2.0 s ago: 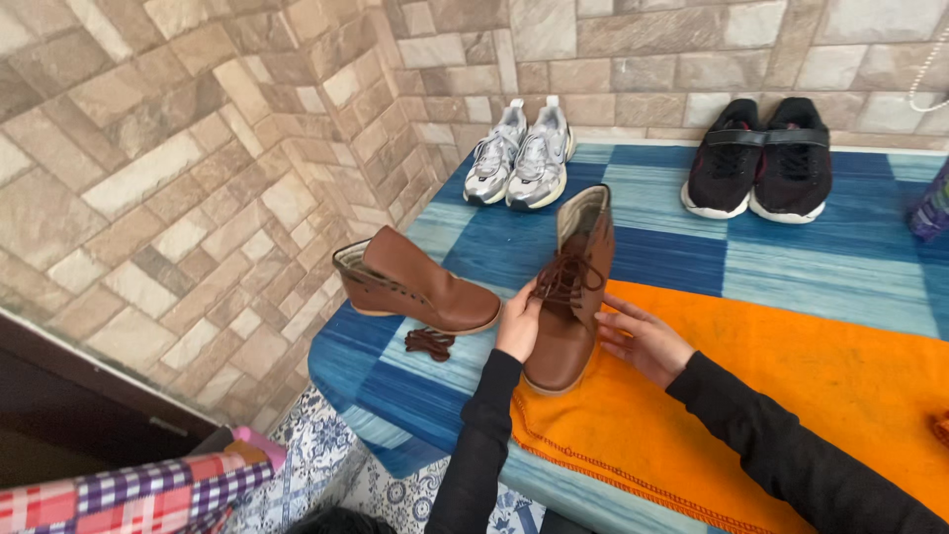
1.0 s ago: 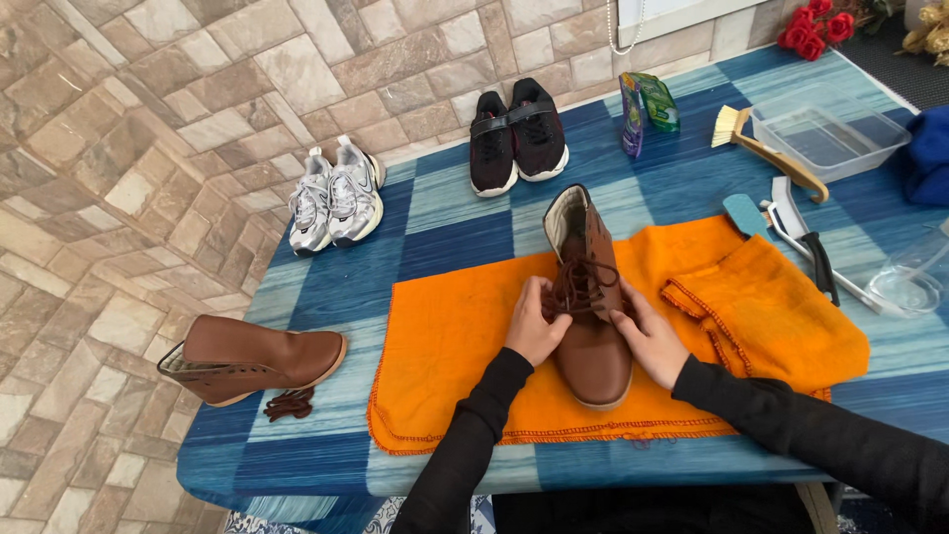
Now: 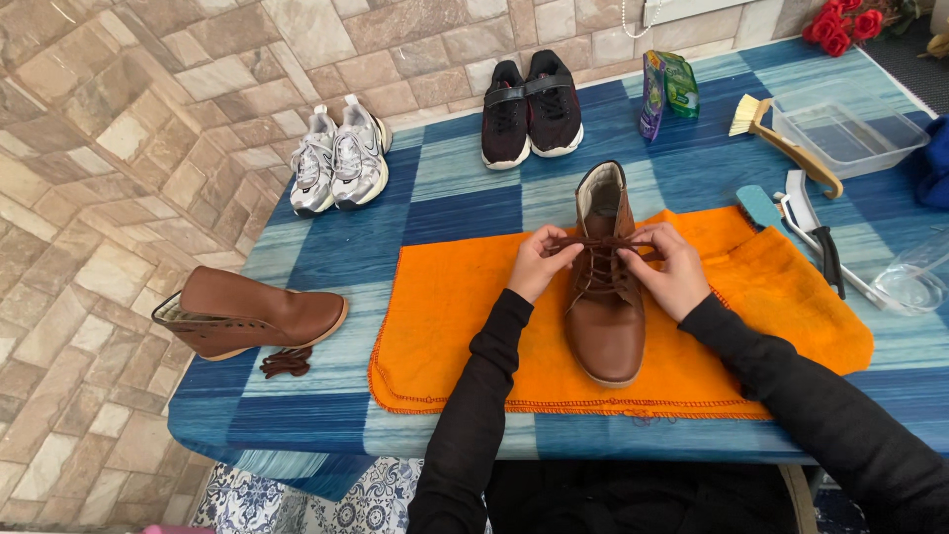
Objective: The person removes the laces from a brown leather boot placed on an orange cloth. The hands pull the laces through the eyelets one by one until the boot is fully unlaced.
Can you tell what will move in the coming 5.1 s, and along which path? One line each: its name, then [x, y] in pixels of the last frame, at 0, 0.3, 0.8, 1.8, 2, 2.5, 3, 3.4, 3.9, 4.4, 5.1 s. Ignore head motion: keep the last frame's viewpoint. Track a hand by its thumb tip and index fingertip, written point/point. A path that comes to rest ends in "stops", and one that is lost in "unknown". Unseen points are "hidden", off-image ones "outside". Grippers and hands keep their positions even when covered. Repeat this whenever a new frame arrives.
left hand: [580, 247]/[569, 242] [572, 242]/[565, 232] [583, 250]/[569, 228] [575, 235]/[583, 246] [572, 235]/[584, 246] [559, 224]/[555, 252] [528, 216]/[524, 244] [542, 220]/[534, 239] [575, 243]/[571, 241] [548, 227]/[543, 237] [583, 243]/[581, 244]
right hand: [621, 250]/[631, 247] [624, 251]/[636, 243] [632, 248]/[637, 237] [631, 253]/[632, 237] [630, 254]/[632, 237] [610, 264]/[639, 208] [591, 270]/[622, 212] stops

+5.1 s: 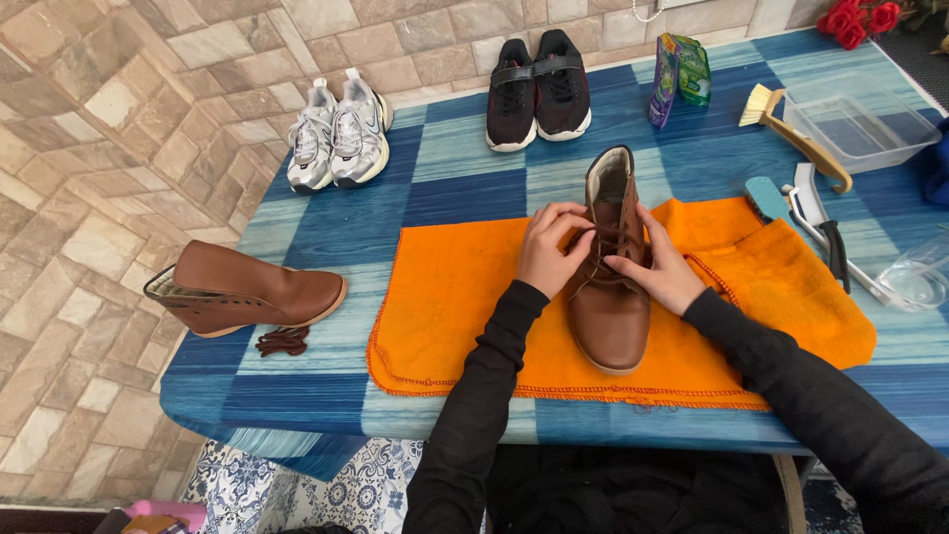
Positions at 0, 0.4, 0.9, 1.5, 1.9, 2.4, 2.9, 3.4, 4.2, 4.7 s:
left hand: [590, 231]/[588, 231] [569, 210]/[573, 224] [562, 209]/[570, 229] [591, 245]/[599, 241] [605, 235]/[607, 219] [602, 232]/[607, 228] [603, 228]/[600, 221] [602, 232]/[590, 239] [601, 241]/[598, 236] [596, 226]/[586, 228]
right hand: [600, 262]/[629, 203] [598, 261]/[627, 202] [623, 168]/[623, 172] [634, 191]/[626, 186] [635, 183]/[635, 181] [638, 180]/[625, 160] [609, 204]/[632, 157] stops

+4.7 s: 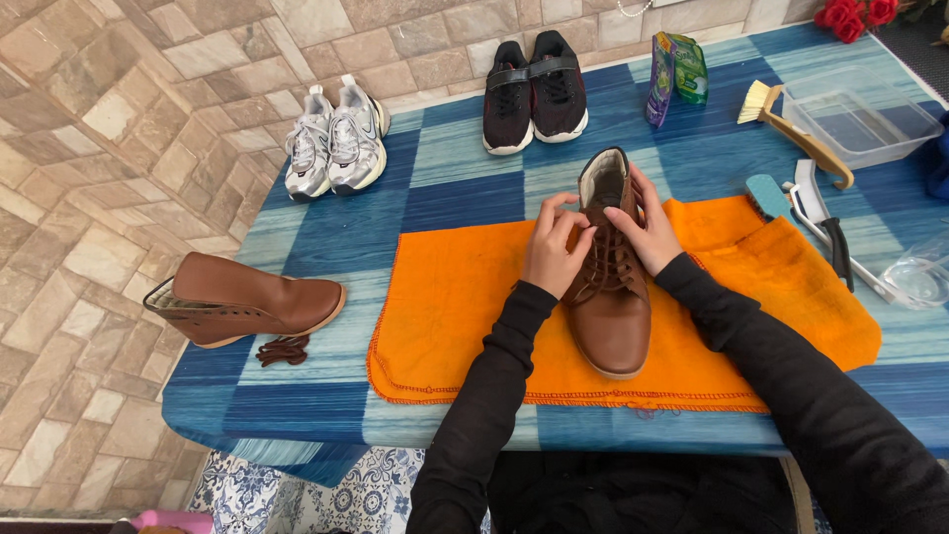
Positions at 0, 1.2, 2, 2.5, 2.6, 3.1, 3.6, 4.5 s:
left hand: [592, 226]/[582, 229] [537, 203]/[554, 202] [528, 229]/[517, 256] [580, 245]/[576, 240] [574, 240]/[570, 237] [560, 226]/[557, 222] [579, 227]/[580, 247] [589, 247]/[588, 246]
right hand: [604, 205]/[627, 158] [603, 204]/[624, 161] [602, 204]/[623, 160] [638, 183]/[627, 165] [639, 184]/[628, 168] [600, 220]/[630, 158] [620, 201]/[632, 162] [604, 212]/[631, 164]

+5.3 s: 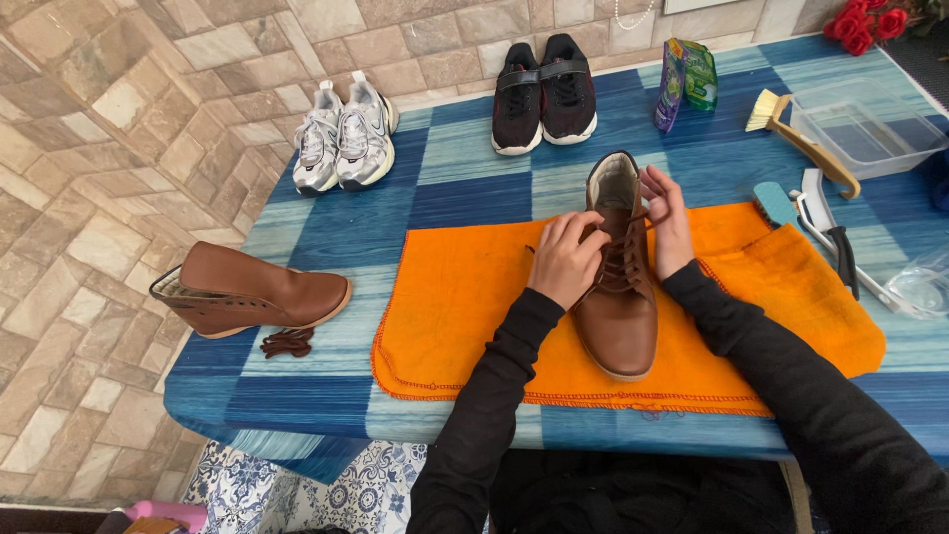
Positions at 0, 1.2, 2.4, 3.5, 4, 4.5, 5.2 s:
left hand: [595, 241]/[603, 243] [588, 233]/[577, 225] [560, 247]/[558, 252] [589, 235]/[585, 232] [563, 235]/[552, 244] [584, 234]/[564, 216] [618, 244]/[615, 243]
right hand: [654, 195]/[651, 166] [617, 204]/[634, 172] [618, 204]/[635, 173] [617, 204]/[635, 174] [617, 203]/[635, 172] [619, 203]/[636, 173] [644, 194]/[636, 171]

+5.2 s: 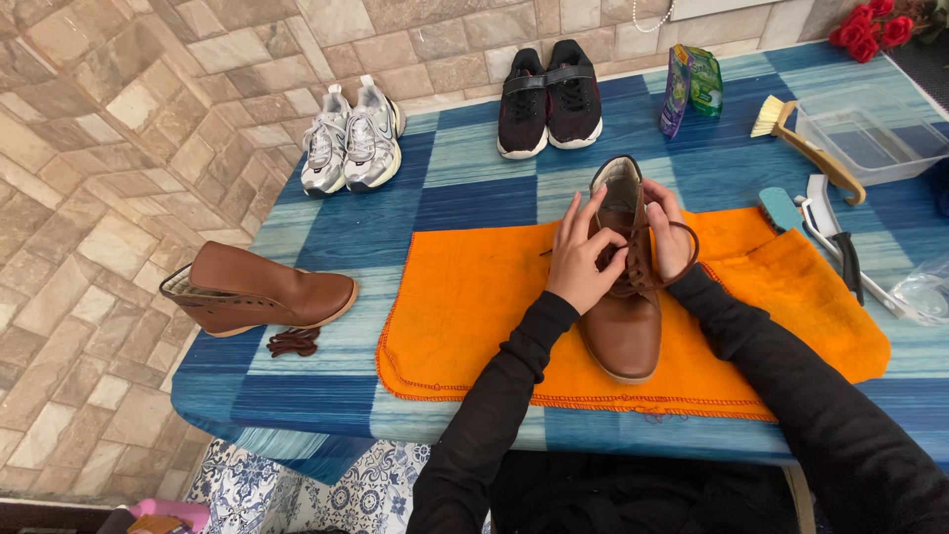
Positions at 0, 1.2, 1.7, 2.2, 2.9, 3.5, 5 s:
left hand: [623, 248]/[620, 247] [635, 255]/[617, 256] [632, 255]/[616, 258] [625, 270]/[617, 269] [615, 238]/[611, 248] [615, 249]/[610, 243] [606, 252]/[584, 255]
right hand: [649, 199]/[642, 176] [611, 219]/[640, 177] [617, 217]/[641, 177] [615, 218]/[641, 178] [619, 212]/[641, 176] stops

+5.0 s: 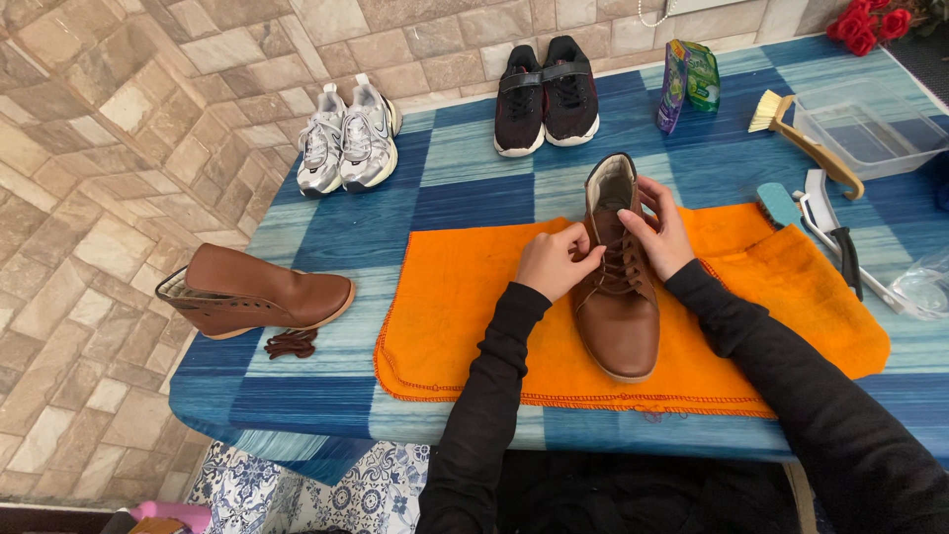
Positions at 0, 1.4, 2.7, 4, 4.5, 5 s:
left hand: [602, 250]/[580, 254] [602, 233]/[602, 242] [600, 266]/[587, 267] [597, 249]/[598, 256] [577, 232]/[571, 240] [574, 219]/[564, 224]

